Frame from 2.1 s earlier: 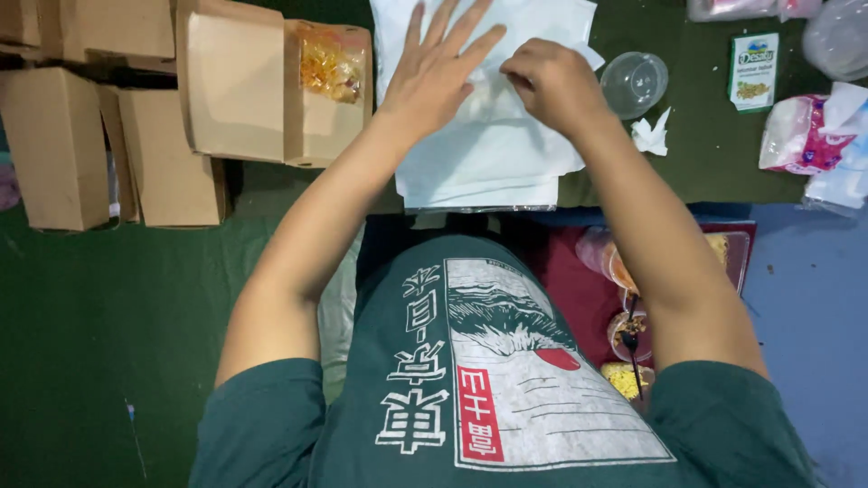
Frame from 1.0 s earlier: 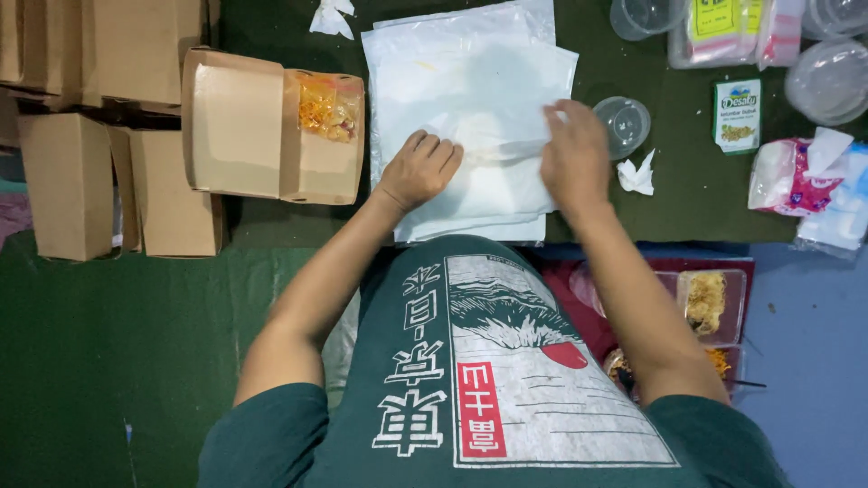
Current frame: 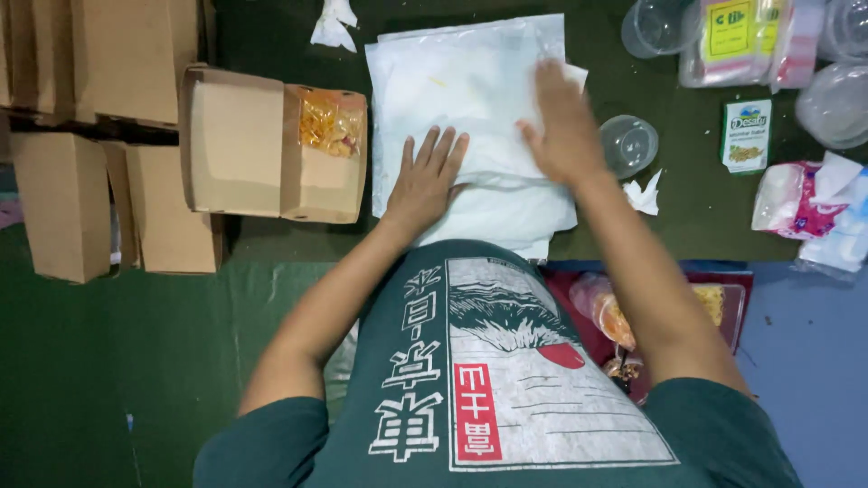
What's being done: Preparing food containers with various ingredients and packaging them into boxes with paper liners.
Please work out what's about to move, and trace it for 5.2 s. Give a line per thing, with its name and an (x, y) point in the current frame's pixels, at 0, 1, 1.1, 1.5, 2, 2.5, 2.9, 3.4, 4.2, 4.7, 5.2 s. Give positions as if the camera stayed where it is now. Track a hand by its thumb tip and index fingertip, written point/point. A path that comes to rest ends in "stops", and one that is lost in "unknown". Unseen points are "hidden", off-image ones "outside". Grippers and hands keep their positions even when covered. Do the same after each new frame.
left hand: (469, 183)/(464, 139) (443, 251)/(427, 209) (467, 269)/(465, 220) (465, 278)/(446, 219) (469, 197)/(478, 167) (449, 156)/(437, 146) (458, 163)/(431, 159) (458, 157)/(435, 138) (451, 175)/(410, 133) (445, 163)/(416, 143) (441, 155)/(422, 156)
right hand: (518, 124)/(537, 66) (526, 228)/(567, 194) (483, 239)/(488, 204) (508, 234)/(542, 201) (508, 207)/(516, 185) (500, 190)/(483, 160) (499, 192)/(469, 166) stops

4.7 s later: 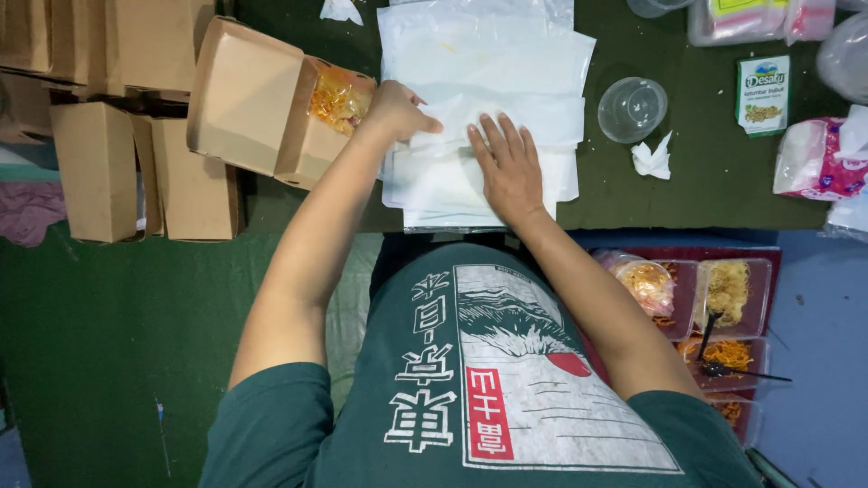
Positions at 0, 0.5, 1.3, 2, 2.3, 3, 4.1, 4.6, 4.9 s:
white paper wrapper with rice: (481, 138) (489, 134) (508, 130) (513, 130) (519, 129) (482, 132) (478, 131) stops
left hand: (448, 129)/(420, 113) (443, 119)/(424, 118) (492, 135)/(487, 116) (478, 134)/(489, 119) (473, 137)/(502, 126) (484, 157)/(488, 149) (464, 111)/(456, 110) (453, 136)/(453, 138) (449, 172)/(456, 154)
right hand: (493, 150)/(471, 128) (495, 149)/(471, 129) (487, 102)/(482, 106) (539, 123)/(549, 119) (544, 117)/(549, 104) (485, 121)/(489, 111) (485, 158)/(481, 157) (477, 133)/(496, 134) (471, 129)/(488, 127)

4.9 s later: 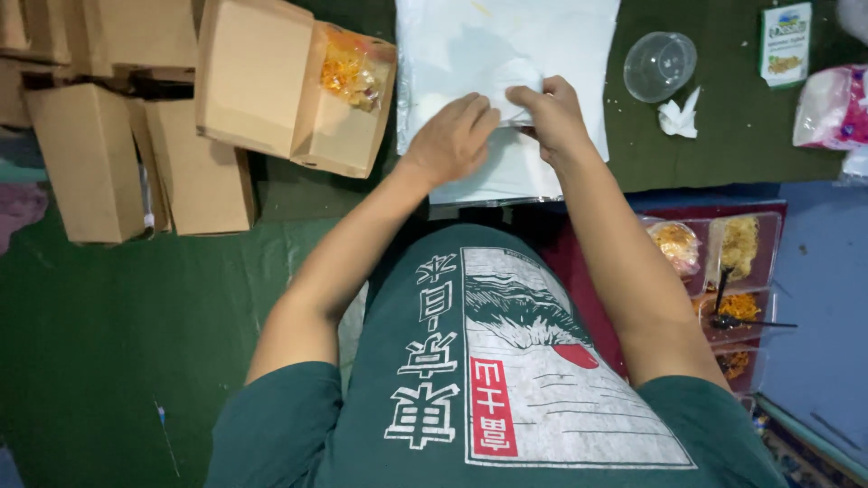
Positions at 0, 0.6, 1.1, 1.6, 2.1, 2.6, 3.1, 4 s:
white paper wrapper with rice: (513, 92) (390, 111) (346, 128) (340, 132) (337, 124) stops
brown cardboard takeaway box: (296, 84) (296, 84) (314, 93) (321, 89) stops
left hand: (485, 139)/(495, 118) (405, 137)/(378, 107) (332, 133)/(331, 127) (313, 132)/(315, 128) (332, 171)/(326, 156) (253, 157)/(196, 134) (260, 172)/(218, 142) (290, 155)/(261, 125)
right hand: (511, 90)/(525, 88) (430, 93)/(446, 106) (362, 139)/(379, 142) (391, 142)/(387, 136) (392, 135)/(394, 118) (376, 160)/(390, 112) (367, 163)/(392, 84) (372, 143)/(389, 89)

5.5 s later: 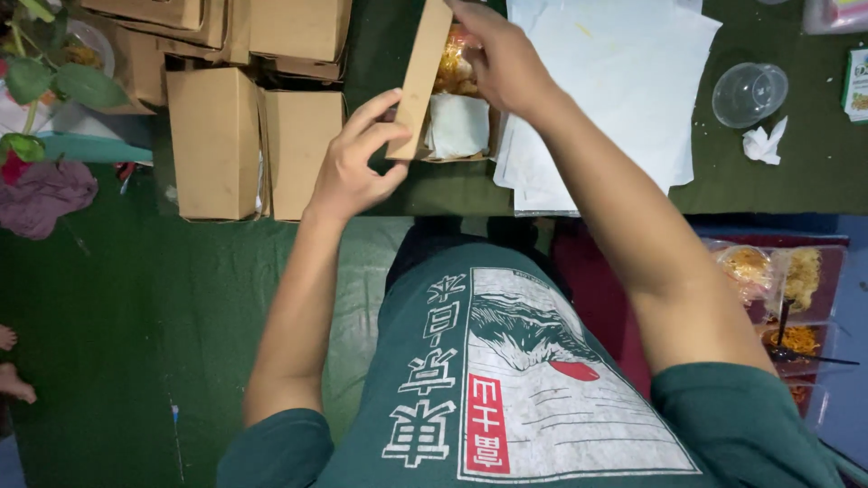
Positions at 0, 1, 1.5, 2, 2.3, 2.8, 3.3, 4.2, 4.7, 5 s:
brown cardboard takeaway box: (450, 84) (451, 91) (448, 90) (442, 88) (441, 88) (439, 85) (439, 87) (435, 80) stops
left hand: (400, 156)/(407, 138) (481, 135)/(484, 134) (467, 143)/(479, 137) (460, 143)/(467, 148) (459, 134)/(465, 139) (458, 137)/(466, 129) (477, 136)/(475, 123) (448, 152)/(460, 128) (531, 205)/(551, 178) (569, 199)/(580, 186)
right hand: (476, 54)/outside (490, 44)/(491, 51) (489, 44)/(485, 37) (480, 83)/(478, 29) (482, 99)/(478, 21) (476, 137)/(463, 114) (495, 124)/(486, 103) (458, 117)/(457, 72) (552, 177)/(559, 183) (644, 274)/(648, 280)

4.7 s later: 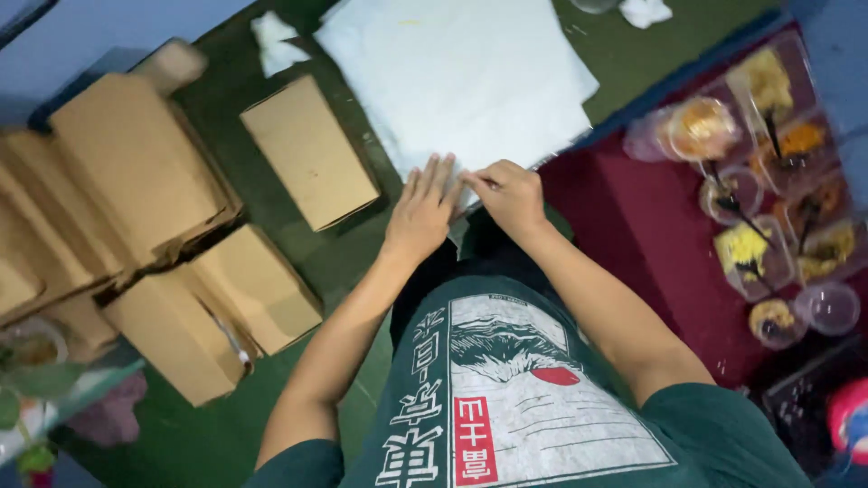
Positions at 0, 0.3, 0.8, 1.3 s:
left hand: (463, 207)/(464, 175) (493, 181)/(495, 162) (679, 160)/(662, 153) outside
right hand: (463, 175)/(473, 175) (600, 203)/(608, 206) (848, 276)/(858, 282) outside

